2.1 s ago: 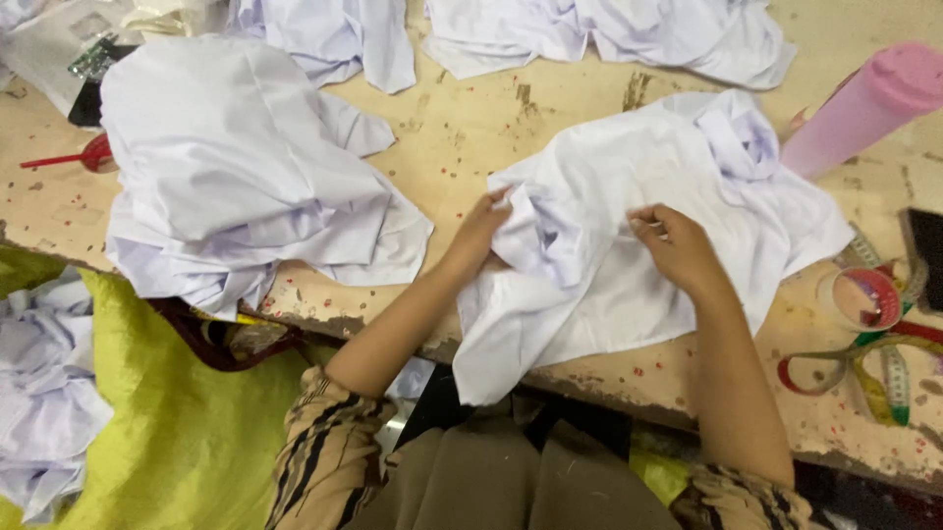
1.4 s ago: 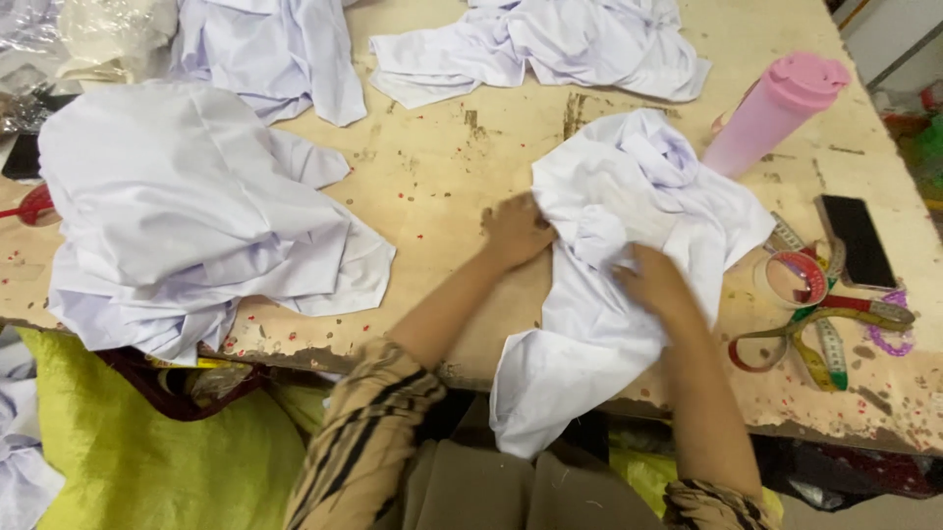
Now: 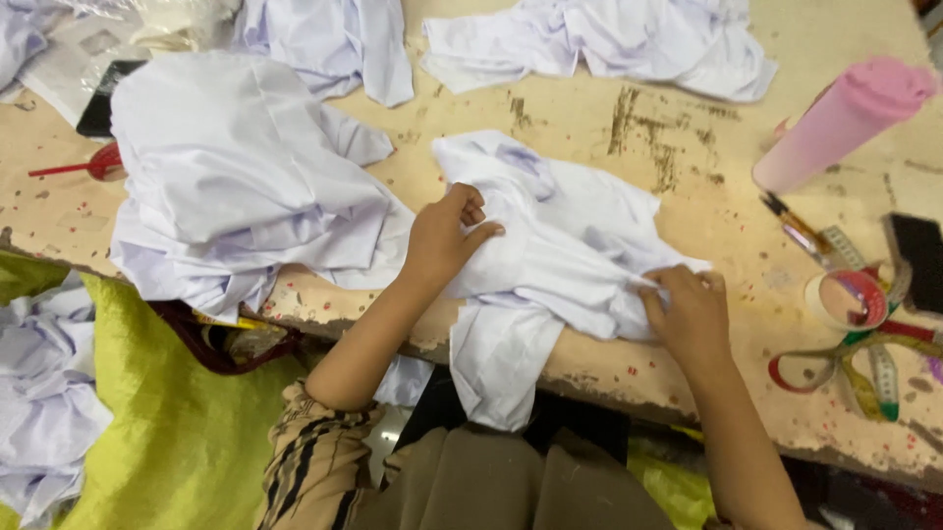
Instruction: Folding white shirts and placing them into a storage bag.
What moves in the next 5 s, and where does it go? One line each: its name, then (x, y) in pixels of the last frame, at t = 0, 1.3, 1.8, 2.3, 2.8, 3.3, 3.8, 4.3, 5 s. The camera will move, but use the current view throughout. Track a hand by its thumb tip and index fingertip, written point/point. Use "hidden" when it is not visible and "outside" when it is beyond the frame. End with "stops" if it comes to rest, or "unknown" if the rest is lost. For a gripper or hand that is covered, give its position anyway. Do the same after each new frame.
white shirt: (553, 258) (601, 244) (579, 255) (573, 259) (578, 253) (583, 279) (565, 280) (562, 277) (559, 273)
left hand: (499, 228)/(480, 207) (595, 216)/(575, 208) (499, 261)/(492, 236) (507, 271)/(498, 212) (528, 312)/(525, 259) (489, 288)/(502, 272) (473, 263)/(482, 256) (457, 281)/(460, 284) (539, 277)/(544, 272)
right hand: (638, 289)/(648, 279) (527, 314)/(519, 300) (572, 271)/(560, 269) (575, 285)/(562, 276) (555, 272)/(563, 262) (692, 241)/(687, 221) (608, 297)/(617, 262) (639, 314)/(634, 306) (575, 298)/(581, 275)

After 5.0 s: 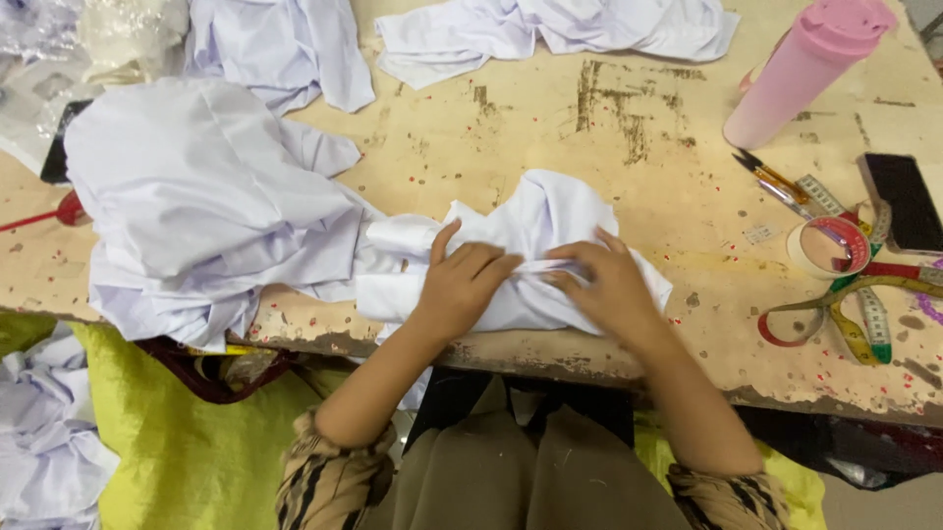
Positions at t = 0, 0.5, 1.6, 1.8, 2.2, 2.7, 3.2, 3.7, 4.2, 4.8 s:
white shirt: (530, 258) (450, 317) (505, 286) (503, 277) (513, 286) (507, 285) (516, 268) (518, 271) stops
left hand: (511, 265)/(515, 258) (363, 219)/(376, 211) (459, 190)/(462, 181) (462, 180)/(467, 171) (466, 187)/(471, 179) (468, 182)/(469, 173) (458, 170)/(455, 166) (461, 178)/(457, 176) (461, 187)/(461, 180) (461, 179)/(463, 175)
right hand: (550, 280)/(554, 256) (537, 265)/(516, 241) (645, 165)/(642, 185) (627, 162)/(623, 163) (638, 135)/(661, 104) (563, 306)/(554, 220) (645, 176)/(647, 149) (596, 206)/(597, 208) (617, 270)/(614, 252) (631, 215)/(650, 186)

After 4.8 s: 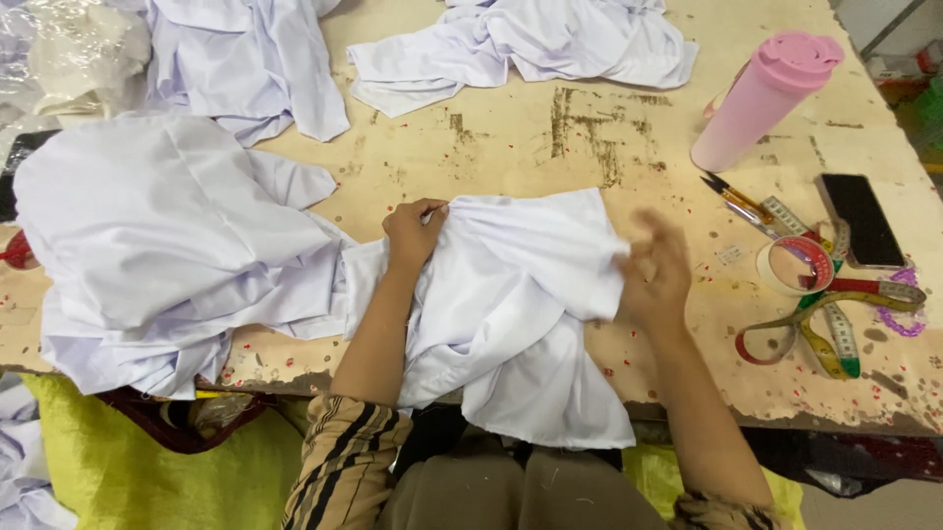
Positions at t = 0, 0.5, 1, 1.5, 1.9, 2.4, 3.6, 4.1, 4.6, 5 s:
white shirt: (508, 306) (503, 298) (496, 288) (561, 124) (538, 221) (527, 209) (525, 211) (529, 222) (523, 222) (520, 222)
left hand: (445, 210)/(447, 205) (444, 208)/(446, 204) (412, 177)/(415, 172) (404, 9)/outside (444, 197)/(446, 191) (479, 236)/(476, 224) (484, 248)/(486, 240) (474, 247)/(471, 238) (437, 224)/(432, 215) (439, 222)/(434, 211)
right hand: (619, 250)/(637, 222) (588, 200)/(601, 197) (596, 188)/(607, 175) (759, 27)/(784, 2) (643, 217)/(647, 202) (492, 246)/(494, 225) (499, 251)/(508, 242) (623, 191)/(626, 186) (618, 189)/(619, 173) (622, 261)/(616, 231)

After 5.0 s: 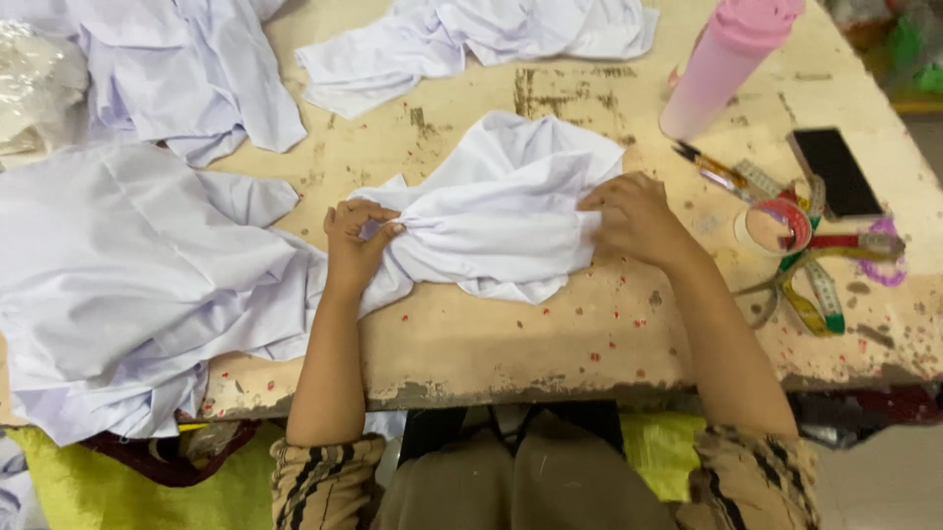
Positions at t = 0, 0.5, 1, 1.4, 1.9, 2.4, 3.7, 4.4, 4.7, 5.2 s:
white shirt: (486, 213) (479, 209) (516, 240) (500, 233) (484, 211) (472, 216) (479, 226) (524, 250) (520, 242) (527, 182)
left hand: (402, 223)/(395, 212) (404, 223)/(396, 216) (396, 208)/(401, 195) (406, 197)/(406, 189) (399, 186)/(396, 176) (387, 173)/(381, 162) (374, 171)/(369, 162) (363, 168)/(372, 159) (433, 290)/(410, 265) (386, 235)/(381, 225)
right hand: (595, 241)/(586, 211) (572, 155)/(579, 138) (644, 165)/(653, 148) (517, 327)/(503, 275) (585, 141)/(594, 125) (475, 295)/(466, 285) (485, 231)/(502, 198) (702, 177)/(691, 162) (518, 253)/(523, 219) (462, 250)/(450, 205)

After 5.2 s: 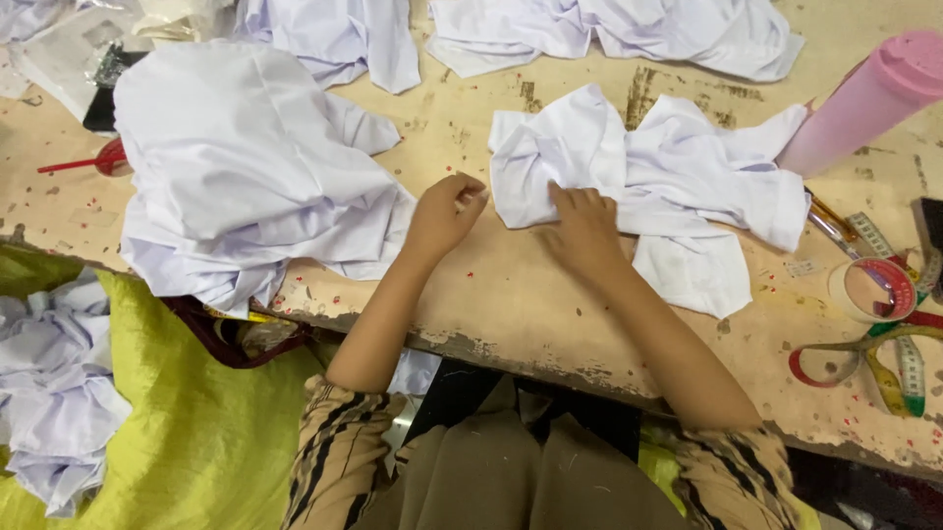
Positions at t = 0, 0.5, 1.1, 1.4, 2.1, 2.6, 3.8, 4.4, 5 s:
white shirt: (634, 184) (608, 203) (603, 204) (606, 205) (540, 197) (498, 185) (510, 189) (518, 190) (613, 261)
left hand: (484, 199)/(481, 188) (489, 228)/(478, 210) (453, 226)/(462, 225) (461, 241)/(458, 232) (428, 110)/(360, 54) (500, 232)/(491, 179) (600, 243)/(569, 209) (594, 260)/(572, 211) (483, 204)/(483, 140)
right hand: (548, 234)/(549, 187) (544, 209)/(537, 193) (484, 224)/(479, 224) (538, 199)/(529, 178) (731, 161)/(741, 144) (682, 216)/(689, 188) (619, 250)/(605, 233) (623, 278)/(615, 267) (725, 287)/(701, 257)

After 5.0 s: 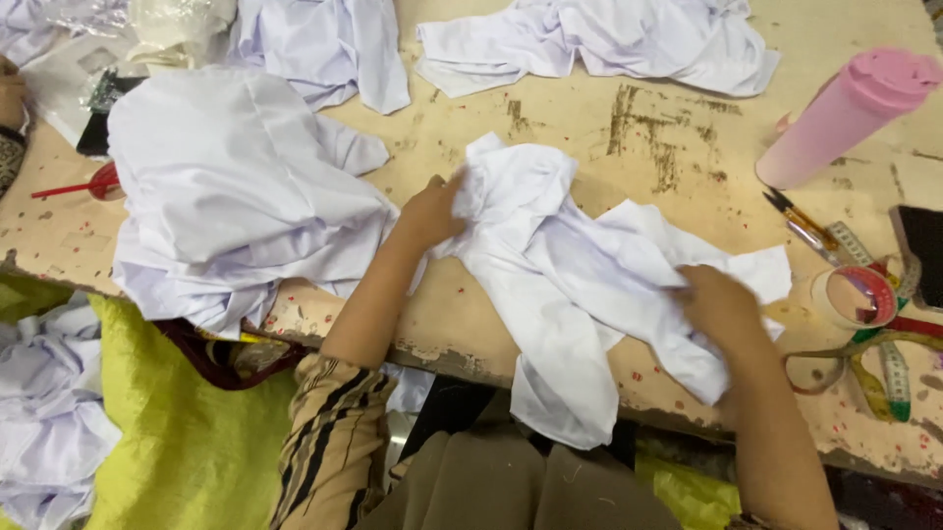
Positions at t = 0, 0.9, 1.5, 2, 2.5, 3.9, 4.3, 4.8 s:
white shirt: (589, 280) (555, 234) (568, 282) (590, 238) (497, 236) hidden hidden hidden
pile of white shirts: (248, 194) (248, 194) (248, 194) (248, 194) (248, 194) (286, 230) (300, 245) (311, 256)
left hand: (464, 227)/(463, 166) (445, 185)/(440, 177) (379, 264)/(357, 273) (457, 261)/(455, 225) (410, 211)/(398, 193) (227, 225)/(217, 239) (231, 280)/(231, 295) (243, 299)/(240, 314)
right hand: (693, 303)/(671, 275) (670, 225)/(684, 200) (771, 333)/(757, 322) (737, 253)/(755, 234) (599, 165)/(621, 160) (305, 218)/(349, 209) (341, 266)/(363, 249) (346, 258)/(366, 247)

